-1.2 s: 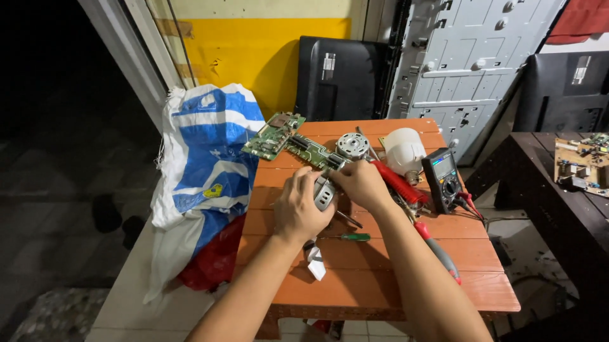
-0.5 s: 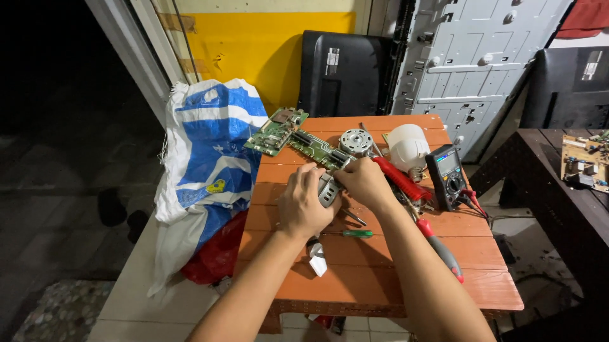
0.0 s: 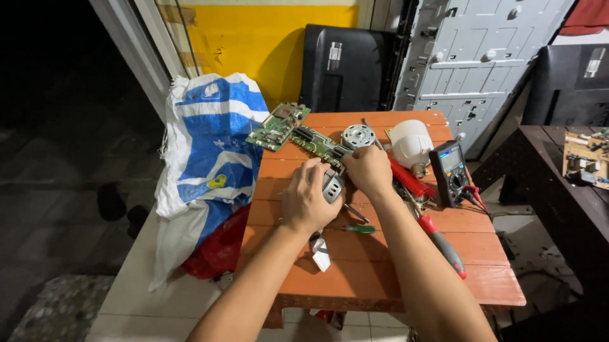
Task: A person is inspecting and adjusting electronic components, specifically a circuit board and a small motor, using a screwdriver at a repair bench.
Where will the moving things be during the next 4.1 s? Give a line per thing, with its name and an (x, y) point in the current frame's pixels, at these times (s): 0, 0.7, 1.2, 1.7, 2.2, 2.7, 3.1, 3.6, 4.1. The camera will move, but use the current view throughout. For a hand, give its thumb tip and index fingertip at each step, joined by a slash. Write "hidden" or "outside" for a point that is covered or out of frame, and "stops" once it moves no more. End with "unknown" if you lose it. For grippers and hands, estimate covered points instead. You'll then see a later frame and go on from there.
right hand: (347, 161)/(351, 167) (349, 156)/(354, 160) (339, 171)/(342, 175) (340, 166)/(345, 173) (343, 162)/(350, 169) (341, 168)/(344, 176) (344, 163)/(349, 169) (340, 168)/(344, 175) (384, 129)/(383, 139)

